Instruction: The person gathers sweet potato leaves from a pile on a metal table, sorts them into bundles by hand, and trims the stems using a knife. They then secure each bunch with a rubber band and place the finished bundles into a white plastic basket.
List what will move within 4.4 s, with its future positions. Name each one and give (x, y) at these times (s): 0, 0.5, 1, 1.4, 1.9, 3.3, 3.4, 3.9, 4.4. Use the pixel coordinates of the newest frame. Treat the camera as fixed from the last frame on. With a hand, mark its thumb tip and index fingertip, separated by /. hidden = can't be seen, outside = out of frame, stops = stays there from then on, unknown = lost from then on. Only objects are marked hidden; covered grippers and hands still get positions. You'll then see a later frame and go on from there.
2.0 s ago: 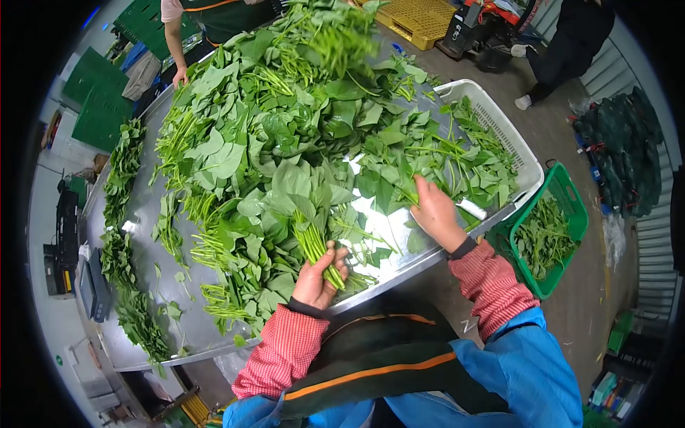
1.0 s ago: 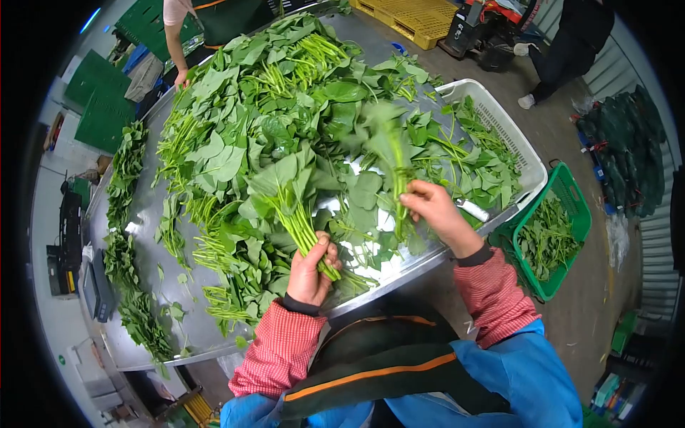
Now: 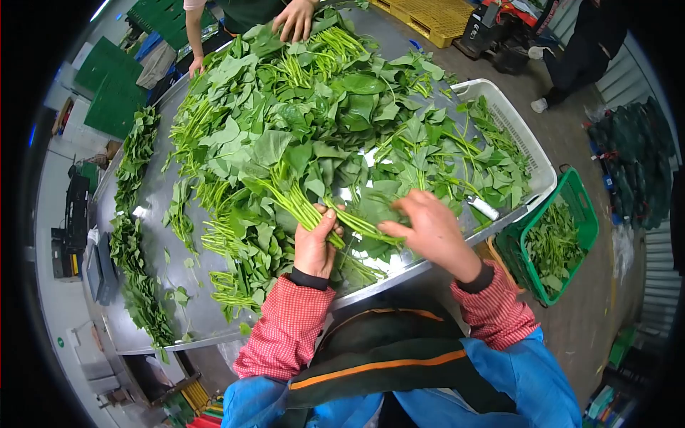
bunch of sweet potato leaves: (289, 193) (294, 211) (281, 205) (305, 207) (332, 192) (250, 202) (278, 207) (254, 215) (311, 173)
left hand: (329, 212)/(325, 209) (342, 234)/(335, 230) (324, 222)/(317, 220) (334, 232)/(337, 226) (376, 224)/(375, 221) (288, 220)/(287, 214) (307, 229)/(305, 219) (284, 240)/(284, 231) (360, 199)/(358, 195)
right hand: (386, 223)/(402, 215) (373, 231)/(383, 235) (363, 248)/(363, 246) (427, 200)/(436, 201) (400, 239)/(403, 237) (403, 217)/(414, 219) (369, 202)/(382, 204) (410, 147)/(406, 149) (409, 154)/(403, 157)

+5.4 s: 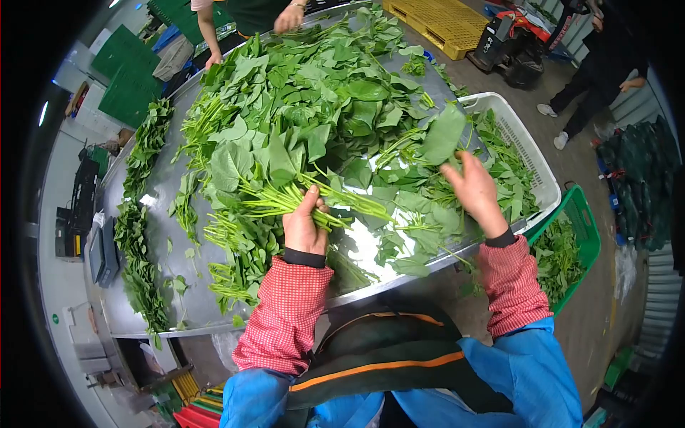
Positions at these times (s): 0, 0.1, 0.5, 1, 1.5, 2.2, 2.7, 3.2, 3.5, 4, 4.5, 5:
bunch of sweet potato leaves: (273, 190) (276, 191) (278, 192) (263, 198) (309, 200) (255, 208) (191, 250) (151, 290) (146, 290) (150, 280) (165, 275) (175, 278)
left hand: (314, 189)/(307, 189) (318, 190)/(311, 190) (316, 190)/(310, 191) (305, 193)/(298, 191) (346, 217)/(354, 211) (283, 240)/(291, 233) (203, 273)/(208, 265) (157, 295)/(158, 291) (151, 306)/(151, 299) (153, 298)/(153, 292) (181, 310)/(179, 298) (197, 311)/(189, 300)
right hand: (446, 166)/(460, 153) (410, 190)/(429, 159) (408, 186)/(415, 186) (458, 183)/(470, 182) (371, 227)/(382, 228) (315, 282)/(315, 286) (240, 308)/(243, 311) (179, 330)/(186, 336) (168, 319)/(179, 324) (171, 318)/(177, 320) (145, 284)/(143, 278) (154, 284)/(158, 277)

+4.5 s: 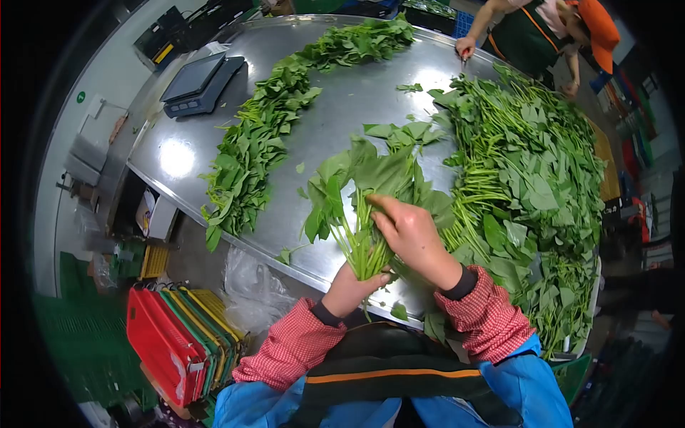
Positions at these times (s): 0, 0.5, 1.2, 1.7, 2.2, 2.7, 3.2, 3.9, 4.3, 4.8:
bunch of sweet potato leaves: (366, 209) (381, 225) (357, 196) (368, 201) (252, 164) (259, 135) stops
thick bunch of sweet potato leaves: (466, 289) (466, 289) (466, 289) (466, 289) (466, 289) (466, 289) (466, 289) (465, 279) (485, 281) (541, 286)
left hand: (386, 278)/(385, 258) (399, 289)/(395, 269) (351, 239)/(352, 220) (332, 235)/(342, 224) (232, 218)/(241, 220) (259, 236)/(266, 233) (345, 249)/(352, 240) (429, 285)/(429, 274) (477, 289)/(474, 261) (477, 246)/(472, 221)
right hand: (379, 215)/(377, 202) (403, 231)/(409, 225) (557, 213)/(554, 212) (344, 249)/(341, 190) (273, 148)/(265, 133) (218, 140)/(217, 123) (395, 249)/(406, 242) (428, 273)/(466, 239) (483, 269)/(505, 239) (599, 270)/(590, 260)

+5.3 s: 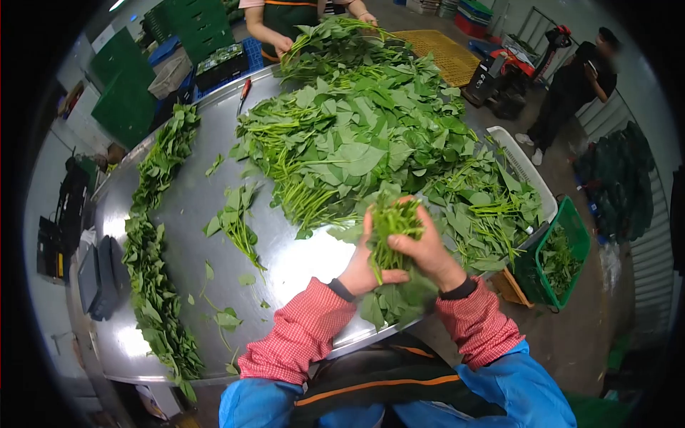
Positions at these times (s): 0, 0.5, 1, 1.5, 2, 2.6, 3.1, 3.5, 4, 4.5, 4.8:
thick bunch of sweet potato leaves: (396, 246) (340, 259) (316, 283) (297, 294) (291, 297) (405, 253) (439, 250) (441, 262) (449, 265) (447, 266) (427, 267)
white-handled curved knife: hidden hidden hidden hidden (393, 288) (525, 163) (509, 201) (491, 200) (489, 205) stops
heap of loose leaves and stem scraps: (482, 209) (482, 209) (482, 209) (482, 209) (482, 209) (549, 180) (534, 183) stops
left hand: (406, 278)/(372, 203) (364, 256)/(361, 238) (326, 271)/(325, 251) (302, 281)/(305, 264) (293, 287)/(296, 265) (445, 231)/(436, 223) (481, 214)/(472, 212) (477, 226)/(472, 225) (489, 226)/(484, 226) (489, 230)/(482, 226) (468, 226)/(459, 217)
right hand: (390, 238)/(395, 205) (438, 232)/(446, 209) (524, 224)/(526, 218) (558, 222)/(557, 220) (402, 299)/(407, 296) (524, 173)/(522, 174) (514, 212)/(511, 205) (502, 206)/(508, 204) (500, 212)/(505, 208) (496, 212)/(501, 210) (505, 211)/(508, 211)

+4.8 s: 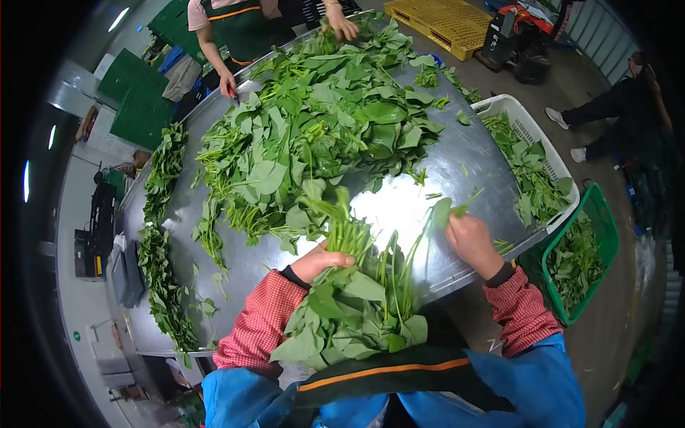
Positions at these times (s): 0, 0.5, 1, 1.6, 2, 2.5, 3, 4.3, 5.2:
thick bunch of sweet potato leaves: (348, 284) (360, 293) (357, 282) (356, 283) (370, 278) (368, 280) (368, 279) (388, 230) (388, 230)
white-handled curved knife: (386, 225) (385, 214) (383, 202) (407, 228) (380, 213) (432, 194) (398, 191) (486, 194) (495, 201)
left hand: (352, 258)/(360, 239) (364, 274)/(369, 260) (361, 263)/(364, 251) (352, 260)/(358, 237) (375, 261)/(379, 234) (365, 259)/(369, 238) (368, 263)/(370, 238) (326, 284)/(348, 258) (277, 280)/(257, 263)
right hand: (449, 226)/(452, 226) (427, 220)/(429, 218) (406, 220)/(413, 221) (407, 235)/(413, 246) (386, 237)/(388, 227) (425, 210)/(432, 207) (404, 222)/(408, 225) (487, 212)/(501, 195) (437, 236)/(450, 221)

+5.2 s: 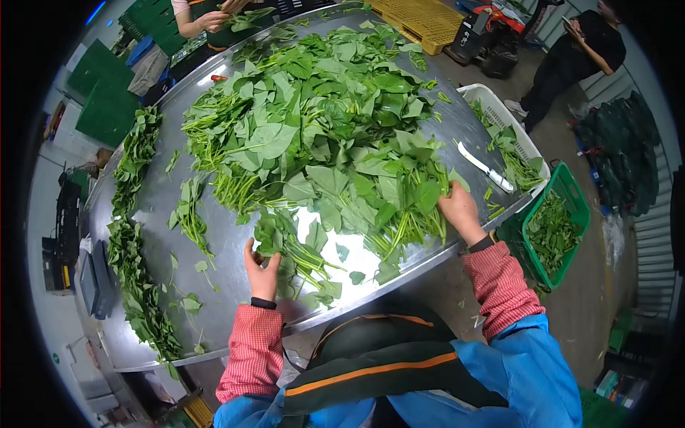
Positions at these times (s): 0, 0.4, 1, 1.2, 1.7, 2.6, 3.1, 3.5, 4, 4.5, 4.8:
small bunch of leafy sprigs: (294, 246) (294, 246) (294, 246) (304, 227) (281, 248) (296, 237) (256, 254) (253, 249) (259, 263) (263, 256) (283, 251)
handful of leafy stems: hidden hidden (347, 205) (347, 205) (347, 205) (347, 205) (347, 205) (347, 205) (347, 205) (343, 221) (328, 212)
left hand: (279, 257)/(254, 240) (294, 259)/(276, 239) (284, 274)/(285, 277) (273, 288)/(276, 290) (283, 274)/(287, 267) (241, 288)/(249, 291) (269, 274)/(275, 272) (254, 279)/(267, 276) (258, 282)/(260, 278) (263, 270)/(269, 270) (292, 265)/(295, 256)
right hand: (443, 197)/(453, 184) (566, 187)/(575, 179) (329, 268)/(334, 266) (315, 255)/(323, 257) (288, 284)/(299, 276) (309, 260)/(316, 257) (276, 288)/(284, 286) (275, 300)/(287, 299) (350, 248)/(360, 245) (353, 244)/(362, 250) (335, 245)/(344, 248)

